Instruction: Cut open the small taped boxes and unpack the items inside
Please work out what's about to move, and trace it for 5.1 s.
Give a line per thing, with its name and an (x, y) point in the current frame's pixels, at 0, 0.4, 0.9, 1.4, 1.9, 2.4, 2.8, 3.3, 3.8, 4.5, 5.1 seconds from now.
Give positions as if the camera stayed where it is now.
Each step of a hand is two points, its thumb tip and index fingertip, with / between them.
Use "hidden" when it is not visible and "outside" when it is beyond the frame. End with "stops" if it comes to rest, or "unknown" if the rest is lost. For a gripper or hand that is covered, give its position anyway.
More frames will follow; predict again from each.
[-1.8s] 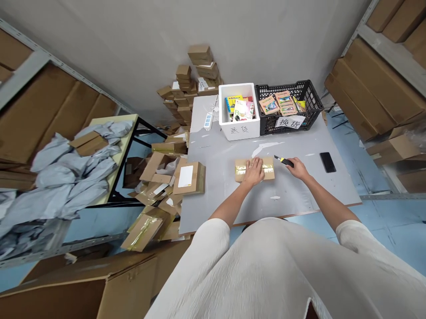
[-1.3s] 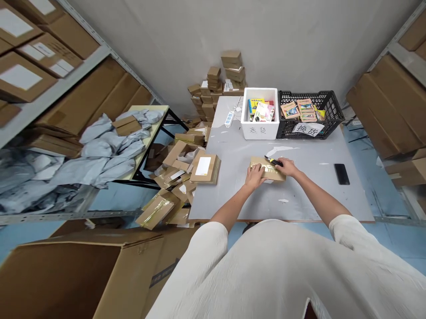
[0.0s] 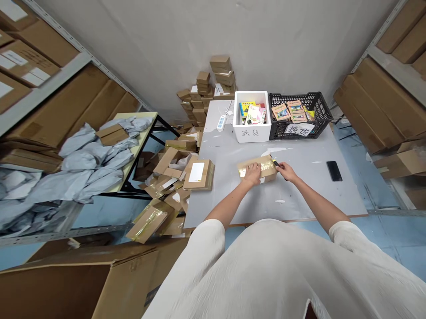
black and yellow utility knife: (276, 164) (276, 168) (281, 171) (276, 171) (283, 175) (283, 175) (281, 176) (279, 175) (290, 170) (293, 174) (289, 178)
left hand: (257, 181)/(261, 166) (264, 183)/(265, 174) (263, 184)/(266, 174) (264, 184)/(266, 175) (264, 184)/(266, 173) (263, 172)/(266, 167) (264, 173)/(264, 166) (265, 171)/(265, 163) (264, 174)/(263, 164) (255, 179)/(254, 171) (244, 178)/(237, 167)
right hand: (275, 167)/(277, 167) (278, 171)/(277, 172) (284, 172)/(283, 172) (280, 171)/(279, 172) (286, 178)/(288, 180) (285, 178)/(281, 174) (285, 178)/(280, 173) (281, 179)/(278, 173) (293, 175)/(291, 170) (292, 181)/(295, 177) (272, 173)/(271, 167)

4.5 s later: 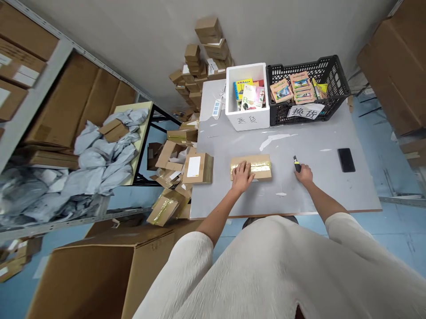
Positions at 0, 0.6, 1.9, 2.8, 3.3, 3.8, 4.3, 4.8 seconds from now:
black and yellow utility knife: (297, 165) (292, 172) stops
white foam wrapping sheet: hidden hidden (250, 168) (250, 168) (250, 168) (247, 168) (248, 170) (255, 156)
left hand: (252, 174)/(251, 164) (241, 172)/(233, 160) (241, 186)/(244, 176) (242, 183)/(240, 155) (243, 184)/(241, 155) (245, 185)/(241, 156) (245, 185)/(242, 156) (245, 181)/(239, 155)
right hand: (296, 171)/(300, 167) (271, 167)/(270, 159) (260, 163)/(265, 152) (271, 162)/(269, 155) (270, 163)/(266, 158) (252, 163)/(251, 158) (251, 167)/(252, 164) (264, 147)/(267, 150)

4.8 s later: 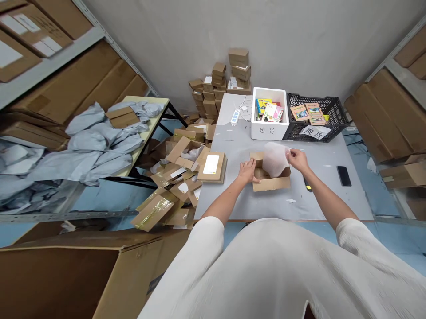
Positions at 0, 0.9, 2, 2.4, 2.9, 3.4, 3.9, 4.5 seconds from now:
long taped cardboard box: (270, 172) (265, 170) (264, 164) (263, 159) (260, 146) (261, 144) stops
white foam wrapping sheet: (276, 159) (302, 169) (291, 165) (291, 165) (289, 164) (287, 163) (290, 173) (286, 168)
pink card packet: hidden (298, 180) (290, 186) stops
left hand: (260, 183)/(257, 159) (261, 181)/(255, 159) (254, 173)/(245, 158) (251, 174)/(253, 163) (252, 160)/(251, 147) (261, 165)/(265, 155) (286, 181)/(289, 173) (291, 178)/(288, 165)
right hand: (287, 152)/(286, 156) (309, 178)/(308, 179) (283, 175)/(278, 168) (280, 170)/(275, 163) (277, 157)/(273, 151) (290, 167)/(287, 160) (300, 179)/(295, 177) (297, 172)/(292, 171)

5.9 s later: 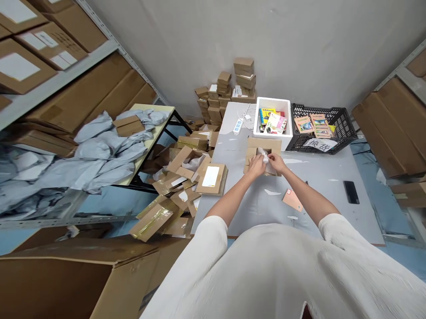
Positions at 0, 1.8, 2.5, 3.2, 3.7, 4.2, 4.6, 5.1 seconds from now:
pink card packet: (293, 199) (293, 198) (291, 204) (290, 195) (293, 183) (293, 181) (293, 174) (281, 174)
left hand: (263, 163)/(266, 157) (289, 206)/(293, 200) (293, 208)/(291, 203) (288, 193)/(283, 193) (298, 184)/(295, 188) (292, 178)/(287, 182) (286, 175)/(284, 178) (281, 170)/(280, 175)

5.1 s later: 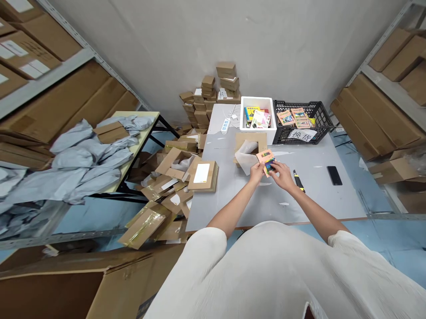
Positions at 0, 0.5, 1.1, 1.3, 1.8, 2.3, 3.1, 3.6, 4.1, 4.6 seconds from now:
pink card packet: (267, 162) (283, 154) (292, 136) (291, 129) (285, 120) (283, 115) (285, 116) stops
left hand: (266, 158)/(267, 163) (279, 160)/(278, 160) (288, 147)/(286, 146) (286, 141)/(286, 139) (285, 133)/(287, 132) (281, 130)/(282, 124) (283, 132)/(282, 124) (268, 145)/(268, 140) (244, 159)/(243, 150) (242, 155)/(245, 155)
right hand: (270, 171)/(270, 165) (288, 162)/(290, 162) (298, 143)/(296, 142) (296, 135)/(294, 135) (290, 128)/(290, 127) (289, 131)/(285, 124) (288, 136)/(283, 128) (278, 151)/(273, 144) (264, 163)/(264, 157) (263, 161)/(262, 161)

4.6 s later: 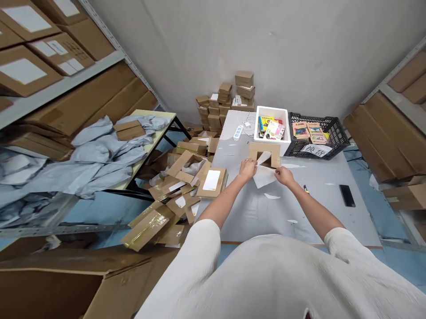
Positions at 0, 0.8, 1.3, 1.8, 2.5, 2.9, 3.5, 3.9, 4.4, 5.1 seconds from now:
long taped cardboard box: (264, 156) (263, 158) (263, 158) (265, 171) (268, 204) (181, 220) outside stops
white foam wrapping sheet: (264, 172) (265, 161) (263, 163) (265, 171) (260, 185) (215, 182) hidden hidden hidden hidden
small cardboard box with white label: (212, 183) (212, 183) (212, 183) (212, 183) (212, 183) (212, 183) (212, 183) (215, 186) (217, 184) (250, 187)
left hand: (256, 166)/(258, 166) (261, 164)/(263, 165) (250, 164)/(248, 159) (252, 175)/(252, 173) (243, 189)/(246, 190) (192, 193)/(197, 188) (129, 202)/(124, 194) (174, 195)/(173, 187) (205, 200)/(207, 190) (243, 206)/(244, 195)
right hand: (276, 174)/(275, 174) (266, 167)/(262, 167) (277, 166)/(277, 163) unknown

